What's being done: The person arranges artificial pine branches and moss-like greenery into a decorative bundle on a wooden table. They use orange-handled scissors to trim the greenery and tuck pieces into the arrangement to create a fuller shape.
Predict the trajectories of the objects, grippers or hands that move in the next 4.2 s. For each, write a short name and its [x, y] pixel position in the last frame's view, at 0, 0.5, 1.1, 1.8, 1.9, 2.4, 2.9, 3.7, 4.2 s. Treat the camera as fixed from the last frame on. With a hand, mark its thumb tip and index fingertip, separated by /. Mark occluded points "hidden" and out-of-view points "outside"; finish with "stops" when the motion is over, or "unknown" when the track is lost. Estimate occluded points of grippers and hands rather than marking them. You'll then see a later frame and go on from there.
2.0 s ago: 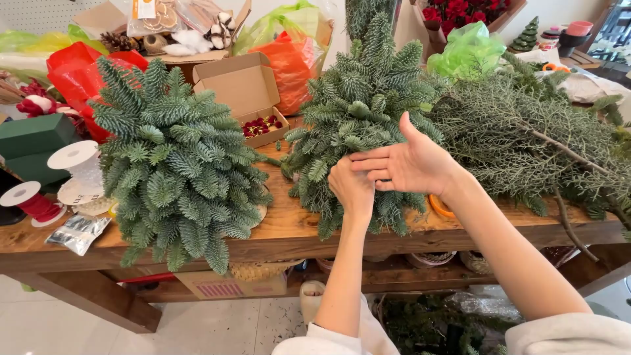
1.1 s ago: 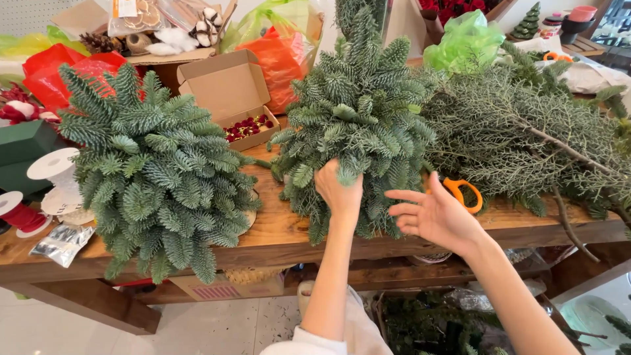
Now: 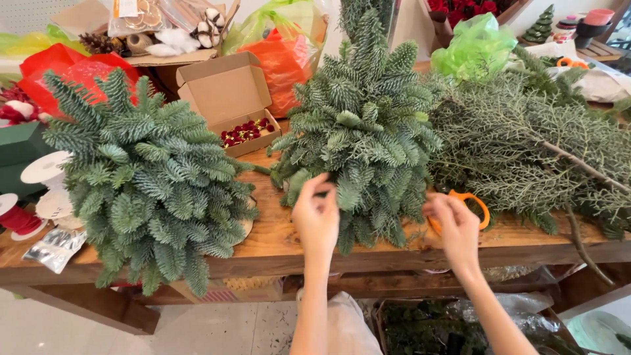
left hand: [335, 193]/[328, 175] [334, 195]/[338, 193] [335, 181]/[332, 185] [317, 183]/[308, 187] [324, 180]/[307, 172] [326, 186]/[324, 180] [339, 181]/[331, 183] [319, 183]/[306, 157] [317, 197]/[306, 190]
right hand: [437, 201]/[427, 198] [374, 195]/[372, 195] [355, 188]/[355, 188] [363, 200]/[360, 194] [362, 203]/[361, 192] [357, 198]/[352, 189] [358, 211]/[370, 186] [371, 221]/[368, 205] [445, 224]/[439, 215]

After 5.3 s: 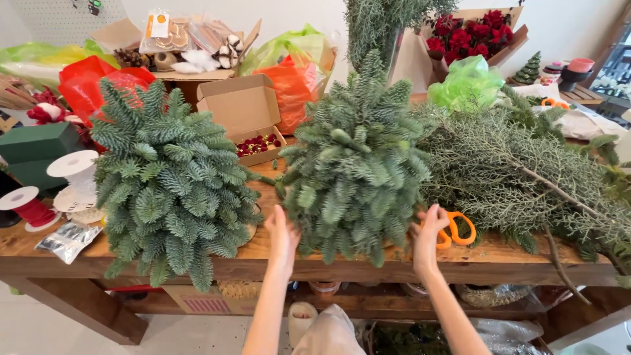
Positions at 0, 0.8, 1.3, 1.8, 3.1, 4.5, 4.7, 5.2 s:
orange-handled scissors: [454, 225] [454, 225] [440, 228] [445, 238] [566, 195] [542, 188] stops
left hand: [276, 203]/[274, 213] [283, 157]/[290, 160] [334, 187]/[340, 178] [474, 208]/[479, 203] [503, 163]/[500, 158] [498, 149]/[486, 140] [498, 144]/[492, 146] [521, 136]/[517, 132]
right hand: [439, 205]/[439, 209] [367, 263]/[377, 243] [447, 238]/[461, 215] [445, 250]/[458, 219] [564, 205]/[568, 183] [539, 189]/[544, 177] [537, 186]/[538, 176] [541, 189]/[542, 174]

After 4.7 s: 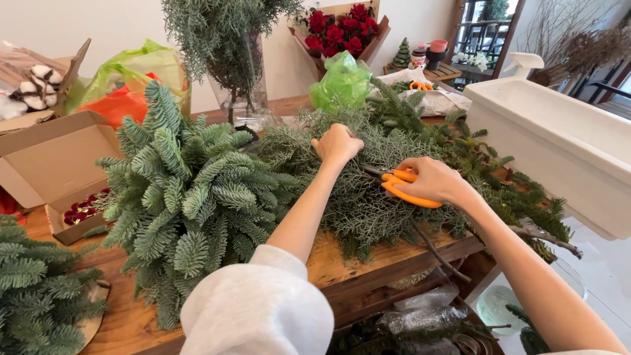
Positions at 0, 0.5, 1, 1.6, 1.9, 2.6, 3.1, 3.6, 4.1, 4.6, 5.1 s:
orange-handled scissors: [400, 183] [400, 187] [497, 237] [452, 235] [448, 227] [339, 258] [350, 268] stops
lacy grey-green cypress sprig: hidden hidden hidden [391, 228] [387, 231] outside outside outside outside outside [240, 295]
left hand: [359, 145]/[356, 147] [371, 137]/[367, 132] [383, 204]/[393, 213] [391, 226]/[388, 220] [388, 227]/[383, 226] [306, 337]/[309, 333] outside outside outside [234, 270]/[244, 254] [213, 260]/[238, 250]
right hand: [392, 187]/[396, 173] [394, 191]/[396, 172] [473, 236]/[467, 228] [439, 239]/[441, 227] [440, 237]/[441, 218] [336, 267]/[337, 240] [305, 301]/[305, 291] [347, 307]/[339, 298] [307, 349]/outside [294, 321]/[287, 319] [243, 254]/[240, 255]

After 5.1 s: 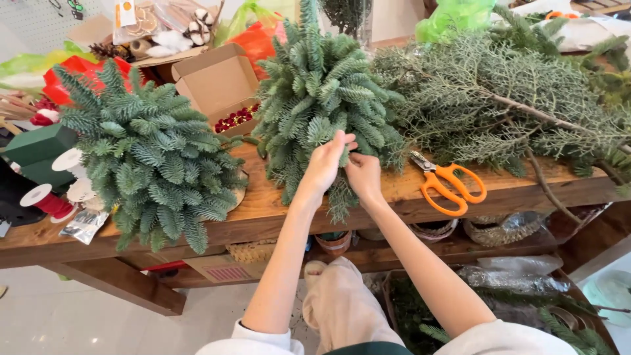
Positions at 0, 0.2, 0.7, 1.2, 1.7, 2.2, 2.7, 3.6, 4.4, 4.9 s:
orange-handled scissors: [446, 184] [446, 184] [446, 184] [446, 184] [446, 184] [446, 184] [446, 184] [446, 184] [524, 205] [577, 169]
lacy grey-green cypress sprig: [341, 195] [343, 197] [347, 186] [343, 180] [343, 184] [342, 182] [338, 181] hidden hidden hidden
left hand: [343, 129]/[356, 137] [345, 136]/[354, 136] [272, 201]/[288, 196] [270, 211]/[285, 208] [277, 216]/[291, 215] [261, 228]/[275, 225] [261, 231]/[274, 229] [272, 235]/[285, 233] [437, 183]/[440, 180] [487, 169]/[484, 164]
right hand: [347, 162]/[344, 164] [345, 155]/[341, 159] [356, 152]/[352, 159] [347, 147]/[349, 151] [356, 149]/[365, 142] [354, 150]/[348, 148] [352, 147]/[343, 147] [349, 172]/[350, 163] [502, 219]/[511, 187] [552, 156]/[563, 164]

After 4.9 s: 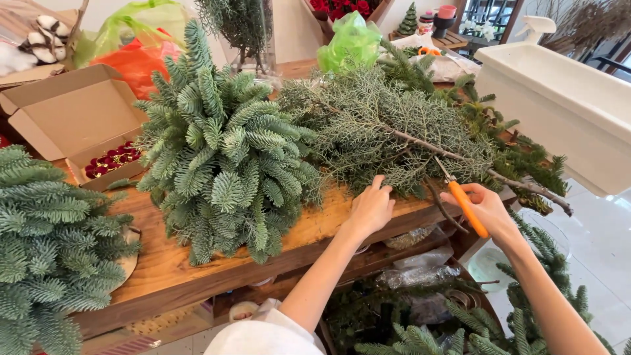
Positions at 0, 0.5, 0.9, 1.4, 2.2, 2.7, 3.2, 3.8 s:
orange-handled scissors: [461, 200] [464, 208] [447, 202] [449, 202] [449, 201] [355, 195] [338, 214] [338, 214]
lacy grey-green cypress sprig: hidden [408, 183] [403, 182] [400, 184] [402, 191] [313, 211] [312, 242] [392, 260]
left hand: [393, 202]/[389, 196] [397, 206]/[400, 204] [394, 208]/[401, 204] [393, 204]/[397, 205] [393, 209]/[395, 218] [289, 240]/[303, 234] [286, 255]/[301, 254] [382, 271]/[378, 271]
right hand: [443, 191]/[450, 193] [445, 198]/[445, 201] [434, 197]/[431, 190] [431, 176]/[434, 206] [428, 187]/[437, 202] [347, 204]/[353, 181] [318, 218]/[314, 209] [405, 255]/[413, 266]

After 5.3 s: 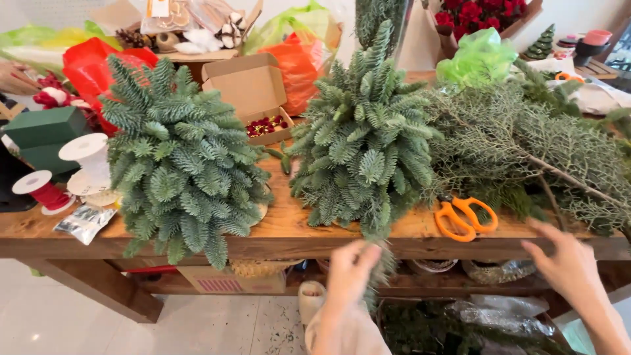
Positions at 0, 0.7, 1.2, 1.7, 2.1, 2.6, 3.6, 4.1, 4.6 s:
lacy grey-green cypress sprig: [378, 266] [322, 241] [345, 165] hidden hidden hidden hidden hidden hidden
left hand: [379, 248]/[383, 246] [317, 224]/[318, 224] [350, 158]/[350, 161] [352, 159]/[351, 158] [349, 173]/[347, 168] [356, 164]/[356, 165] [357, 157]/[356, 165] [344, 177]/[361, 178] [359, 145]/[359, 151]
right hand: [524, 242]/[527, 220] [342, 174]/[355, 156] [354, 165]/[352, 150] [400, 161]/[389, 151] [426, 165]/[411, 157] [439, 151]/[426, 145] [415, 38]/[382, 79] [411, 37]/[379, 67] [410, 41]/[413, 39]

